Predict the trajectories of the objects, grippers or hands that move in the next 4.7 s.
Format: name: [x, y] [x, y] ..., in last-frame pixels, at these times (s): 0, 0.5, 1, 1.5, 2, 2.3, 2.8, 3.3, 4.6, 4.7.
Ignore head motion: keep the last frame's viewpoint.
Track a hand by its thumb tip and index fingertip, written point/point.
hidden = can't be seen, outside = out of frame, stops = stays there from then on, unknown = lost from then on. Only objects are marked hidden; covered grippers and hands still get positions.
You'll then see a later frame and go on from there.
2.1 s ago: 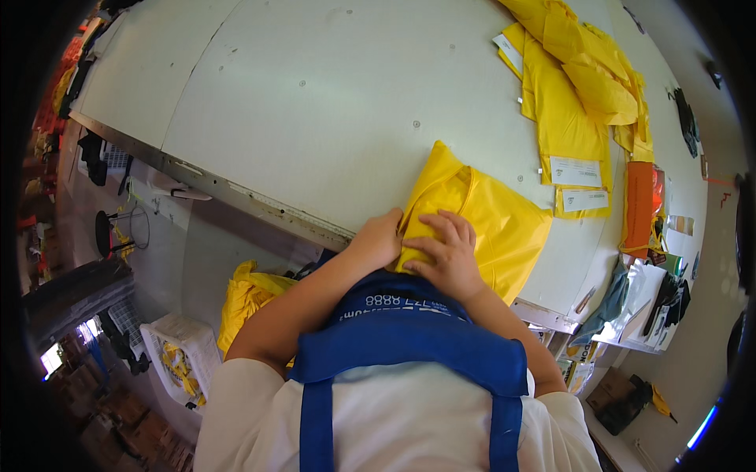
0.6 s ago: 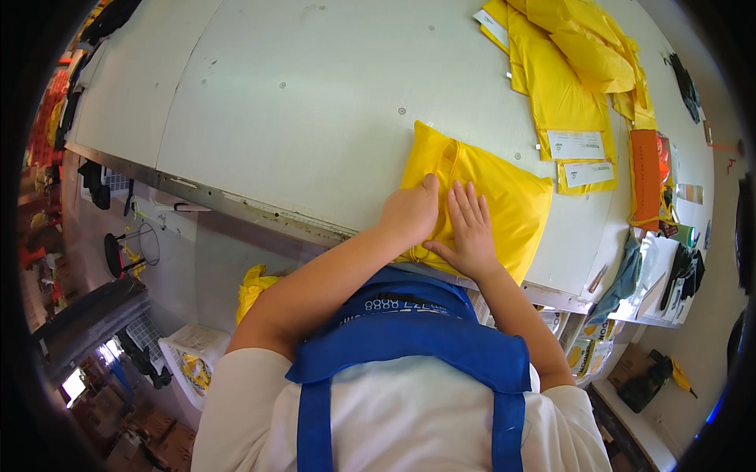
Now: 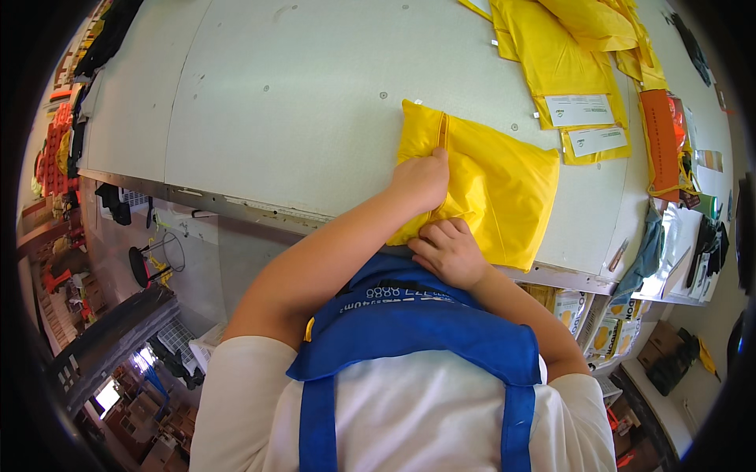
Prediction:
yellow packaged raincoat pouch: [475, 185] [475, 183] [476, 178] [475, 185] [582, 327] [542, 365] hidden hidden hidden hidden
left hand: [436, 171]/[433, 165] [433, 183]/[428, 176] [423, 235]/[414, 234] [405, 195]/[399, 180] [499, 375]/[553, 349] [526, 349]/[550, 332] [518, 240]/[539, 215] [510, 102]/[524, 69] outside outside
right hand: [426, 251]/[422, 242] [437, 228]/[433, 219] [454, 152]/[455, 149] [452, 138]/[468, 125] [542, 370]/[582, 370] [533, 395]/[538, 392] [559, 309]/[568, 302] [614, 84]/[618, 87] unknown

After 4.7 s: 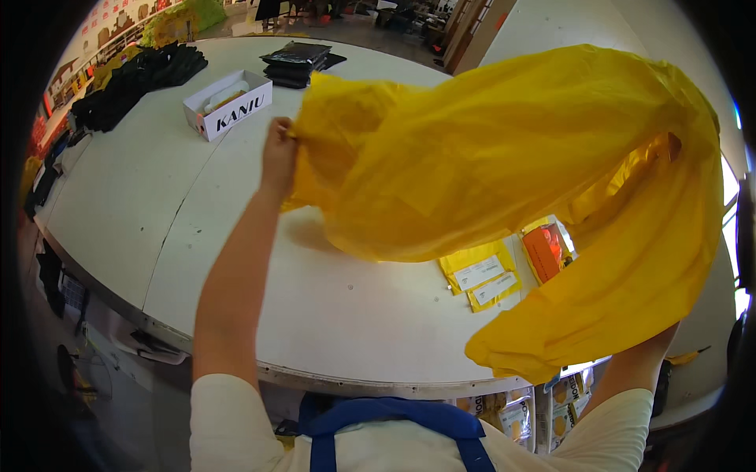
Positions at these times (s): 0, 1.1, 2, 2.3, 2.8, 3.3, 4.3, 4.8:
loose yellow raincoat: [514, 159] [332, 325] [363, 286] [375, 294] [364, 318] [370, 313] [435, 329] [414, 328]
left hand: [294, 137]/[294, 126] [213, 373]/[195, 369] [237, 337]/[218, 312] [341, 307]/[355, 290] [312, 376]/[316, 370] [379, 298]/[382, 279] [359, 294]/[356, 294] [357, 294]/[353, 293]
right hand: [685, 127]/[676, 106] [486, 363]/[473, 362] [500, 340]/[508, 330] [402, 364]/[398, 354] [391, 308]/[394, 298] [393, 291]/[394, 291] [495, 362]/[488, 356] [522, 319]/[533, 314]

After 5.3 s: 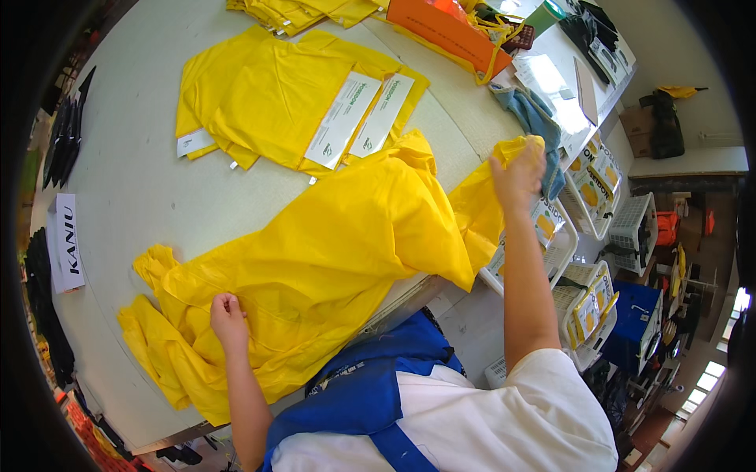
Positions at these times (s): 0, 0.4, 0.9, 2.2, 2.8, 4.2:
loose yellow raincoat: [319, 265] [310, 268] [274, 306] [247, 328] [247, 328] [243, 305]
small thread snips: hidden [499, 170] [450, 109] [284, 294] [265, 288] hidden
left hand: [231, 298]/[234, 300] [232, 296]/[234, 297] [226, 295]/[222, 296] [257, 324]/[251, 306] [262, 359]/[253, 342] [198, 348]/[172, 334]
right hand: [497, 163]/[533, 141] [470, 211]/[468, 176] [449, 121]/[441, 109] [297, 299]/[299, 293] [288, 296]/[275, 286] [390, 84]/[398, 60]

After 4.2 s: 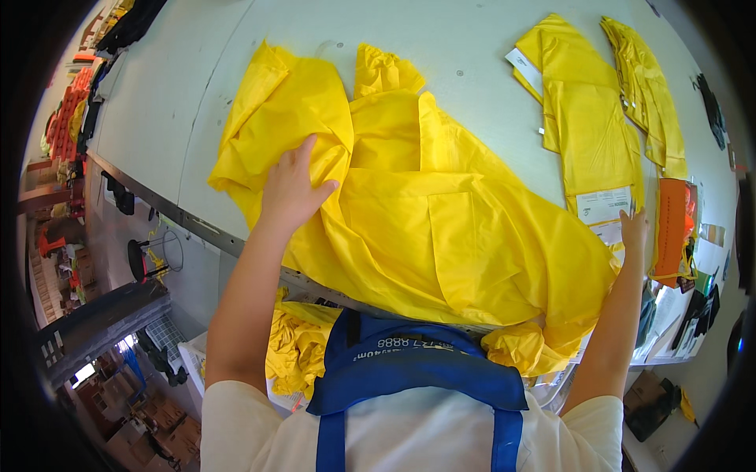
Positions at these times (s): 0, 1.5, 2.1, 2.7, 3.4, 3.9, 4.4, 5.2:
loose yellow raincoat: [413, 206] [427, 197] [431, 199] hidden [412, 72] [392, 140] [363, 137] [450, 168]
left hand: [321, 183]/[311, 139] [187, 156]/[197, 146] [63, 189]/[71, 167] unknown
right hand: [625, 212]/[641, 207] [589, 291]/[588, 289] [631, 258]/[634, 251] unknown

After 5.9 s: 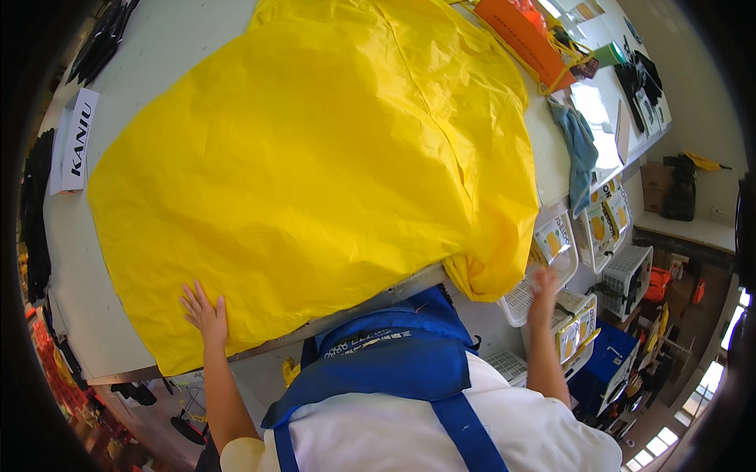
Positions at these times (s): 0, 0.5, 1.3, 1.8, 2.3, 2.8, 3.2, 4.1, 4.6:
loose yellow raincoat: [331, 177] [326, 175] [340, 168] [295, 171] [272, 189] [272, 192] [284, 197] [344, 149] [331, 163]
left hand: [218, 298]/[196, 282] [237, 286]/[207, 262] outside/[348, 444] [241, 295]/[222, 295] [254, 315]/[248, 282] [323, 333]/[344, 293] [410, 334]/[386, 333] [423, 301]/[416, 292] [441, 271]/[433, 260]
right hand: [549, 271]/[547, 261] [536, 308]/[520, 292] [512, 136]/[503, 130] [421, 243]/[412, 213] [308, 273]/[303, 276] [411, 272]/[387, 272] [420, 295]/[406, 244] [527, 124]/[531, 121] [487, 96]/[482, 91]

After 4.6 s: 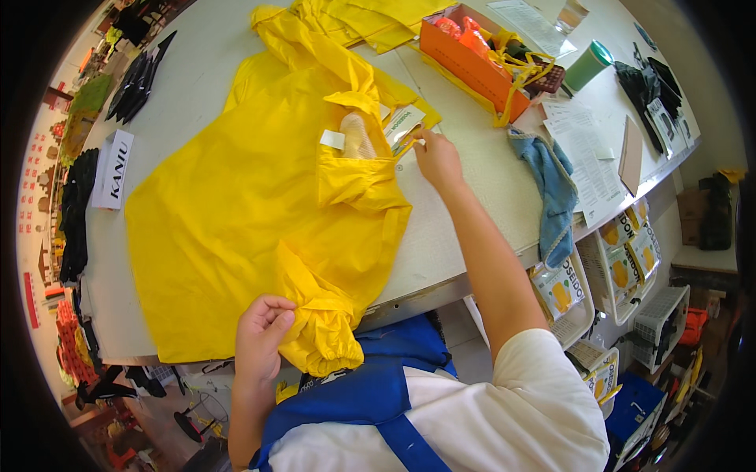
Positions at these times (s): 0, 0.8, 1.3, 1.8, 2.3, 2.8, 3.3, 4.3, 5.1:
loose yellow raincoat: [266, 218] [230, 236] [221, 251] [240, 240] [237, 246] [223, 259] [217, 268] [217, 269] [202, 281]
small thread snips: [408, 140] [325, 273] [398, 176] [501, 184] stops
left hand: [293, 315]/[290, 305] [291, 293]/[281, 271] [273, 308]/[263, 282] [193, 313]/[199, 306] [208, 315]/[210, 312] [210, 319]/[207, 320] [190, 325]/[191, 324] [202, 332]/[205, 332] [201, 353]/[168, 328]
right hand: [417, 141]/[415, 137] [334, 289]/[332, 264] [401, 192]/[408, 185] [361, 184]/[351, 145] [346, 277]/[334, 263] [331, 286]/[318, 260] [332, 268]/[330, 233] [330, 288]/[315, 262] [335, 283]/[323, 253]

